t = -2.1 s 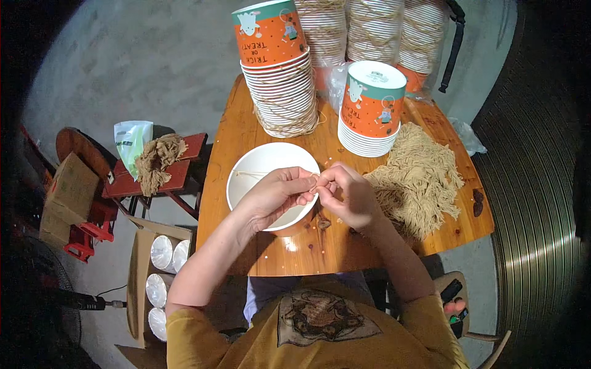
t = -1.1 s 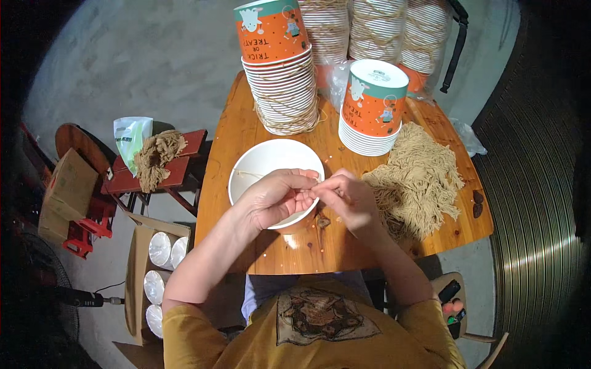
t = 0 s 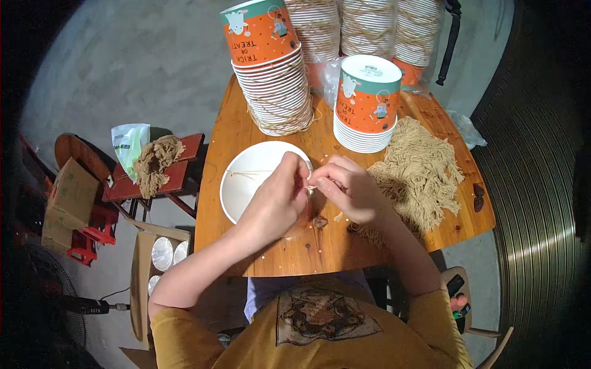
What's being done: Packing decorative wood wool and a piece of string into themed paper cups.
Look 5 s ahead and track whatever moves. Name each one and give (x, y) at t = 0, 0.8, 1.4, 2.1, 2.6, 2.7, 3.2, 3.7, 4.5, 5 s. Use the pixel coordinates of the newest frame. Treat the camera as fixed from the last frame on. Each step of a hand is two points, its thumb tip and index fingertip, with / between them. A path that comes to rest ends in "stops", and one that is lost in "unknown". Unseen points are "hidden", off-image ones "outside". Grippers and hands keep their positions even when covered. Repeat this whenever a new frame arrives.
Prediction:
left hand: (306, 192)/(302, 177) (292, 188)/(300, 171) (305, 191)/(297, 189) (304, 187)/(295, 180) (307, 186)/(297, 169) (309, 186)/(300, 168) (307, 185)/(299, 169) (311, 182)/(302, 170) (317, 183)/(309, 176) (314, 184)/(309, 178)
right hand: (321, 182)/(321, 181) (312, 190)/(317, 190) (314, 191)/(319, 188) (314, 195)/(319, 192) (315, 191)/(321, 189) (316, 191)/(321, 189) (320, 187)/(322, 183) (327, 191)/(323, 181) (325, 183)/(323, 187) (323, 186)/(322, 189)

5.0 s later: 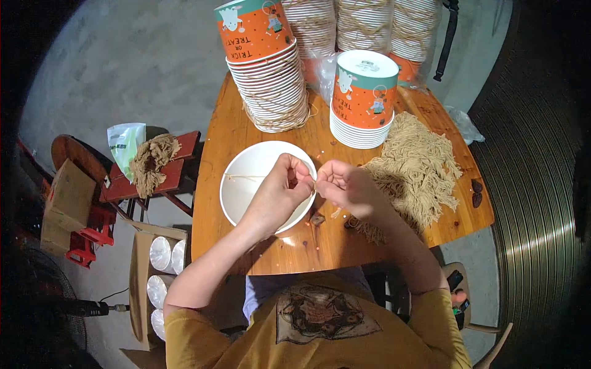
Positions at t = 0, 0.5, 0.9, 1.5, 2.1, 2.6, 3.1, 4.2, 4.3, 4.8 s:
right hand: (319, 182)/(318, 185) (320, 181)/(318, 181) (320, 183)/(321, 178) (321, 192)/(323, 186) (320, 187)/(322, 181) (318, 195)/(322, 190) (319, 194)/(320, 188) (317, 190)/(318, 187) (316, 184)/(315, 186) (318, 189)/(316, 183)

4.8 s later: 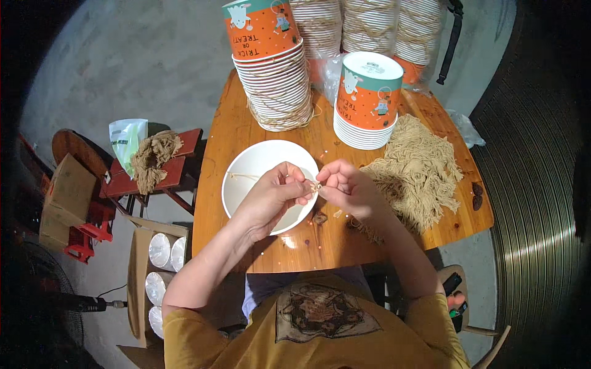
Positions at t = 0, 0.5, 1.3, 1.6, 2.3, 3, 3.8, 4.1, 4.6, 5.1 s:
left hand: (307, 185)/(301, 179) (305, 187)/(301, 177) (304, 184)/(300, 179) (308, 193)/(303, 185) (306, 191)/(304, 185) (309, 189)/(304, 182) (313, 189)/(308, 181) (312, 189)/(307, 182) (317, 195)/(311, 186) (312, 194)/(313, 189)
right hand: (320, 188)/(319, 182) (320, 191)/(321, 184) (316, 200)/(322, 192) (315, 198)/(320, 192) (321, 195)/(319, 182) (323, 195)/(321, 188) (329, 186)/(323, 192) (327, 186)/(325, 188) (325, 182)/(323, 187) (330, 176)/(326, 183)

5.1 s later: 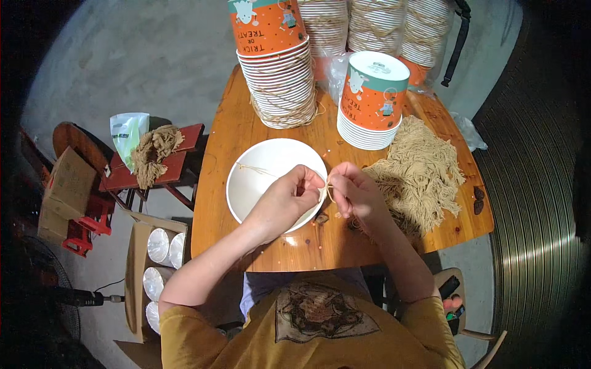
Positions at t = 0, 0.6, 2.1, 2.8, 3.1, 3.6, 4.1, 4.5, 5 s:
orange Halloween paper cup: (276, 186) (276, 186) (288, 185) (288, 178) (289, 178) (268, 176) (324, 24) outside outside
piece of tan string: (266, 173) (266, 173) (291, 188) (298, 179) (301, 187) (319, 127) (337, 70) (348, 33) (289, 37)
left hand: (316, 193)/(317, 188) (315, 193)/(315, 192) (274, 225)/(279, 211) (289, 223)/(288, 217) (282, 215)/(280, 205) (234, 111)/(242, 118) (273, 38)/(291, 36) outside outside
right hand: (335, 176)/(330, 183) (337, 174)/(331, 180) (300, 173)/(298, 168) (306, 165)/(309, 162) (313, 177)/(319, 178) (344, 107)/(313, 130) (409, 59)/(386, 58) outside/(392, 10) outside

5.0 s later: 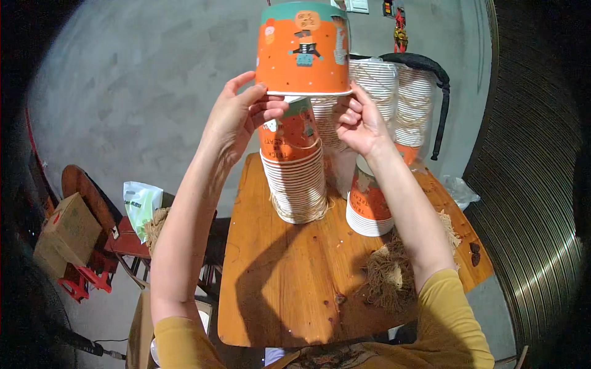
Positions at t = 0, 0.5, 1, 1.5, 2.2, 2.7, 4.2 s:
orange Halloween paper cup: (303, 48) (286, 87) (283, 119) (284, 118) (287, 125) stops
orange Halloween paper cup: (368, 189) (368, 189) (368, 189) (368, 189) (375, 186) (376, 186) (304, 260)
piece of tan string: (309, 146) (298, 145) (301, 160) hidden hidden hidden hidden
left hand: (264, 85)/(259, 78) (259, 115)/(252, 104) (263, 155)/(258, 146) (270, 172)/(254, 154) (276, 121)/(268, 103) (362, 225)/(337, 198) (304, 303)/(316, 287)
right hand: (353, 82)/(356, 95) (322, 105)/(319, 114) (317, 133)/(321, 143) (365, 176)/(373, 167) (373, 174)/(377, 170) (370, 163)/(375, 159) (431, 239)/(430, 237)

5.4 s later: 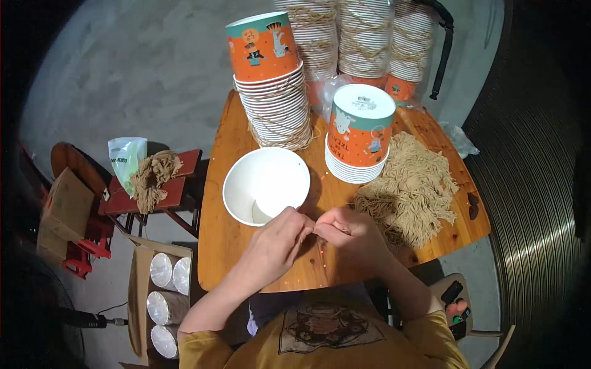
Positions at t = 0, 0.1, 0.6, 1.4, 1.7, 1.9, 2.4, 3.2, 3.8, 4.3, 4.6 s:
orange Halloween paper cup: (267, 186) (267, 186) (256, 186) (241, 210) (244, 211) (241, 209) (239, 206) (241, 210) (251, 215) (261, 213) (259, 212)
piece of tan string: (314, 228) (314, 215) (333, 188) (272, 211) (276, 213) (278, 226) (270, 228) (277, 215) (294, 220) (308, 222) (304, 204)
left hand: (308, 233)/(306, 228) (309, 218)/(304, 213) (288, 198)/(285, 171) (241, 247)/(257, 200) (254, 247)/(263, 198) (267, 237)/(270, 207) (263, 233)/(260, 229) (266, 238)/(263, 206) (285, 221)/(284, 221) (282, 198)/(285, 205) (308, 199)/(308, 201)
right hand: (317, 229)/(322, 230) (322, 219)/(327, 220) (338, 193)/(335, 193) (275, 216)/(281, 214) (280, 219)/(285, 219) (279, 229)/(281, 227) (275, 234)/(278, 230) (278, 218)/(280, 216) (297, 225)/(303, 221) (321, 226)/(325, 225) (310, 211)/(313, 212)

